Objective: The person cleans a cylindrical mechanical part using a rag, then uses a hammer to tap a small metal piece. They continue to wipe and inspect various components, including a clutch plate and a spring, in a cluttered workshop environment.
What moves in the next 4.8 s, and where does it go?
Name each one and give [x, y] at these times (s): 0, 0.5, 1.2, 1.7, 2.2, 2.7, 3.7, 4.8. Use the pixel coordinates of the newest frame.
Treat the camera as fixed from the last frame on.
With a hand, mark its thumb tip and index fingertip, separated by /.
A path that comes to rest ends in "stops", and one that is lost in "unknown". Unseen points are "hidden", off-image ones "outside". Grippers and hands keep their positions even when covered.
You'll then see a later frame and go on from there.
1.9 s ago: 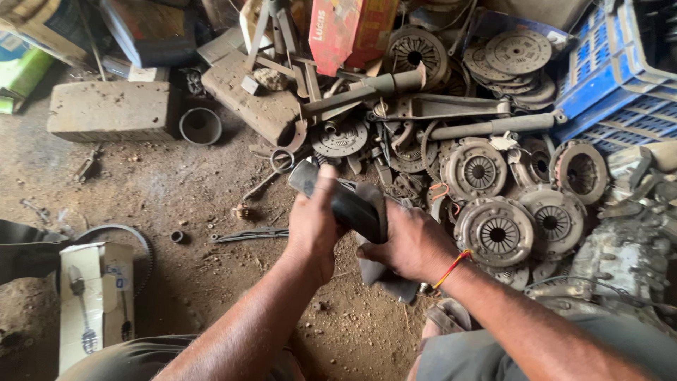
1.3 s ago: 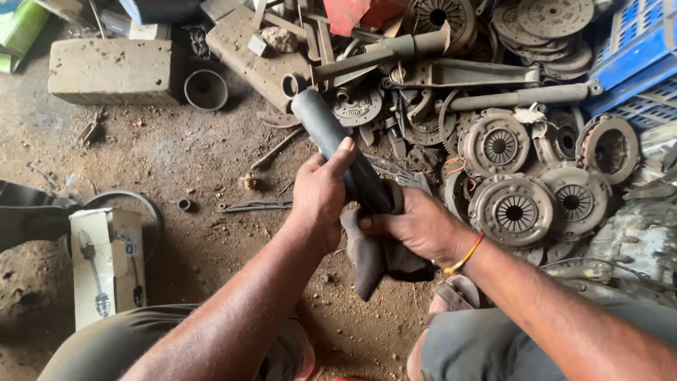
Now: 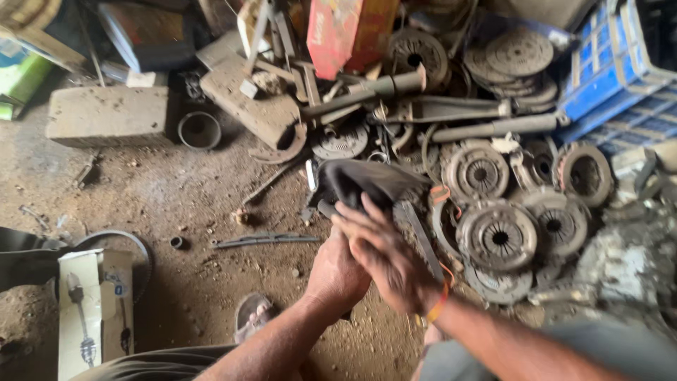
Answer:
black shock absorber: [345, 217] [373, 239] [392, 253] [383, 253] [393, 259] [370, 246] [346, 224] [375, 241]
dark grey rag: [365, 185] [376, 177] [398, 172] [374, 173] [390, 157] [388, 190] [359, 177] [440, 146]
left hand: [371, 243]/[350, 224] [382, 265]/[359, 239] [403, 278]/[379, 251] [408, 271]/[392, 270] [417, 287]/[411, 282] [378, 280]/[349, 257] [373, 243]/[350, 228] [377, 241]/[374, 226]
right hand: [358, 244]/[337, 216] [397, 180]/[393, 160] [425, 154]/[417, 153] [404, 173]/[393, 172] [419, 165]/[402, 151] [388, 183]/[392, 183] [359, 212]/[367, 151] [436, 139]/[440, 120]

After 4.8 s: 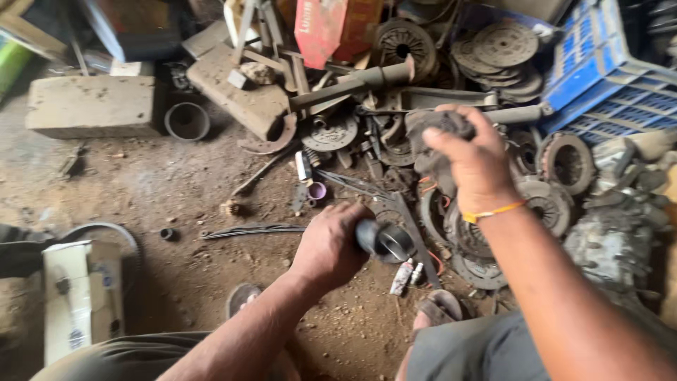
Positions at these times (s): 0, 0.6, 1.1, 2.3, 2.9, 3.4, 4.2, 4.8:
black shock absorber: [372, 237] [346, 214] [325, 197] [334, 246] [343, 215] [342, 209] [346, 213] [347, 207]
dark grey rag: [436, 143] [324, 182] [343, 176] [382, 181] [373, 198] [363, 212] [366, 224] [359, 232]
left hand: [374, 237]/[372, 222] [370, 236]/[350, 218] [337, 210]/[327, 200] [362, 254]/[342, 234] [361, 233]/[340, 205] [359, 219]/[343, 203] [354, 234]/[351, 203] [356, 217]/[346, 204]
right hand: [432, 136]/[436, 118] [364, 185]/[339, 161] [322, 251]/[353, 173] [393, 182]/[396, 153] [360, 225]/[379, 137] [358, 234]/[371, 143] [376, 199]/[373, 140] [379, 206]/[376, 152]

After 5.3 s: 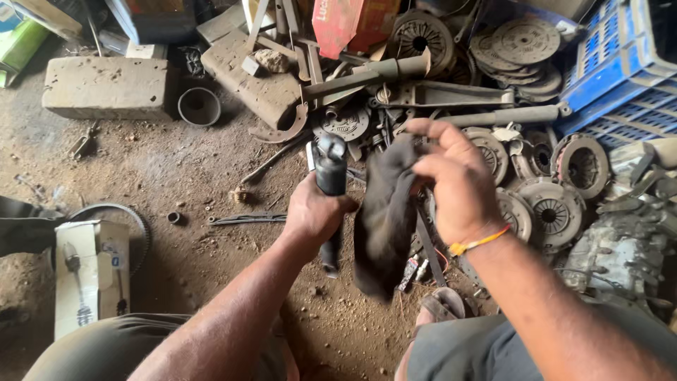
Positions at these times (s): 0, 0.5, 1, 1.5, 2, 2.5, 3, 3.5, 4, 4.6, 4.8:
black shock absorber: [331, 196] [352, 231] [327, 188] [296, 174] [318, 171] [323, 170] [299, 161] [298, 168] [309, 162] [297, 180] [297, 180]
dark grey rag: [385, 217] [359, 199] [333, 183] [331, 223] [353, 209] [371, 215] [362, 214] [347, 193] [394, 176] [339, 252] [332, 261]
left hand: [354, 205]/[337, 188] [333, 154]/[365, 172] [283, 138]/[321, 159] [230, 117]/[280, 133] [326, 150]/[333, 168] [331, 152]/[336, 165] [288, 135]/[303, 147] [304, 150]/[316, 168] [298, 145]/[322, 166] [295, 168]/[310, 189] [296, 164]/[311, 187]
right hand: [421, 163]/[407, 132] [360, 194]/[362, 161] [339, 214]/[341, 159] [321, 242]/[328, 191] [345, 212]/[344, 171] [378, 187]/[365, 182] [380, 167]/[340, 179] [348, 225]/[349, 183] [430, 139]/[386, 156] [347, 232]/[315, 224] [328, 242]/[313, 216]

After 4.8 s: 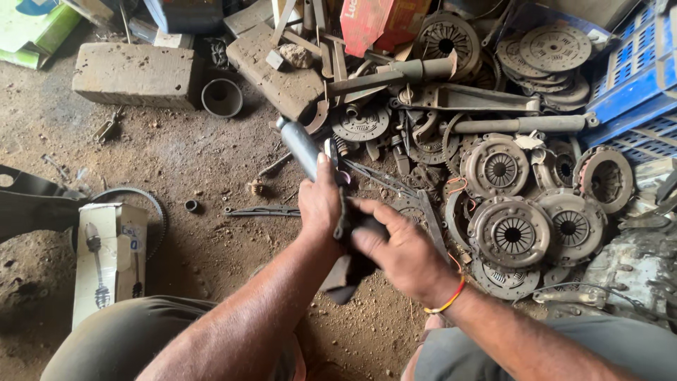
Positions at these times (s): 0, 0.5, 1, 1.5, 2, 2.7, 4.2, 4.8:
black shock absorber: [320, 171] [331, 174] [366, 181] [354, 165] [329, 146] [323, 153] [339, 141] [336, 172]
dark grey rag: [354, 252] [372, 246] [373, 197] [381, 212] [425, 146] [371, 193] [378, 192] [356, 256]
left hand: [322, 155]/[333, 180] [341, 157]/[346, 178] [352, 163]/[379, 183] [344, 151]/[358, 180] [352, 146]/[348, 149] [333, 141]/[343, 156] [357, 152]/[358, 153] [332, 119]/[330, 143]
right hand: [352, 232]/[338, 206] [380, 204]/[366, 207] [383, 202]/[378, 192] [372, 195]/[389, 188] [448, 137]/[444, 141] [368, 205]/[387, 179] [382, 202]/[386, 175] [349, 243]/[338, 236]

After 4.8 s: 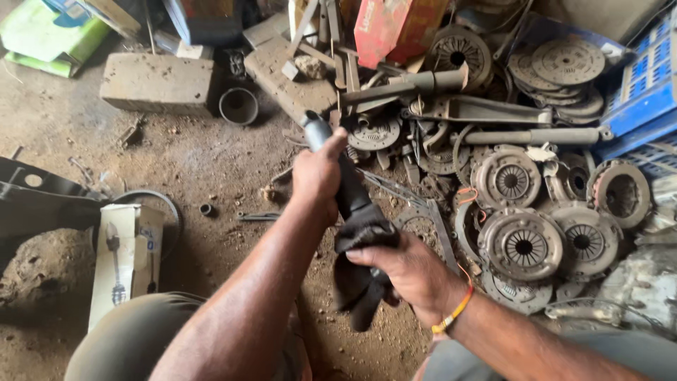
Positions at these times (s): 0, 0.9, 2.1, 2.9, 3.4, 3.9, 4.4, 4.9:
black shock absorber: [344, 182] [341, 198] [323, 173] [317, 178] [311, 178] [311, 177] [358, 170] [356, 183]
dark grey rag: [362, 265] [360, 283] [369, 265] [370, 283] [372, 289] [375, 272] [367, 204] [358, 201]
left hand: [342, 131]/[339, 154] [336, 131]/[328, 150] [311, 99]/[302, 121] [299, 98]/[285, 122] [288, 96]/[275, 117] [274, 56]/[278, 76] [328, 52]/[320, 71] [336, 41]/[328, 62]
right hand: [355, 251]/[344, 245] [357, 267]/[348, 275] [364, 268]/[350, 249] [370, 281]/[367, 265] [375, 289]/[371, 266] [375, 294]/[362, 268] [348, 235]/[348, 203] [339, 224]/[346, 186]

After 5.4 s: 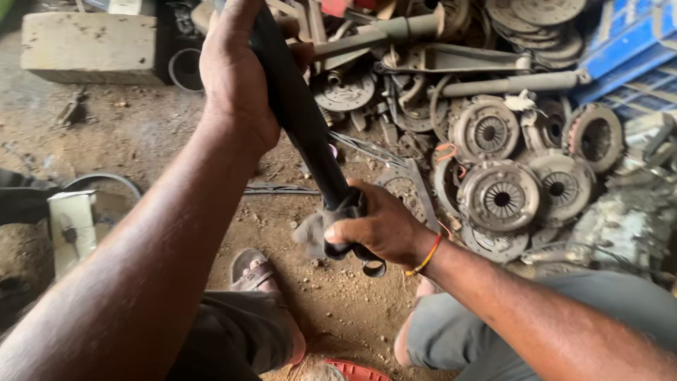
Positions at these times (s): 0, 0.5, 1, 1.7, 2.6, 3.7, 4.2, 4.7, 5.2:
black shock absorber: [301, 122] [381, 146] [345, 133] [390, 170] [363, 206] [353, 200] [343, 202] [335, 211] [305, 199]
dark grey rag: [333, 228] [379, 183] [361, 228] [372, 240] [363, 279] [355, 272] [340, 270] [315, 296] [335, 245]
left hand: outside/[274, 11] [375, 65]/[379, 94] [350, 148]/[335, 147] [326, 273]/[310, 268] [299, 241]/[291, 242] [291, 187]/[274, 188] [330, 217]/[332, 240] [331, 270]/[340, 253] [314, 218]/[313, 230]
right hand: [331, 237]/[343, 229] [358, 198]/[363, 171] [363, 218]/[354, 223] [376, 202]/[368, 212] [367, 257]/[372, 256] [345, 261]/[347, 268] [340, 231]/[331, 245] [317, 267]/[314, 272] [356, 238]/[355, 244]

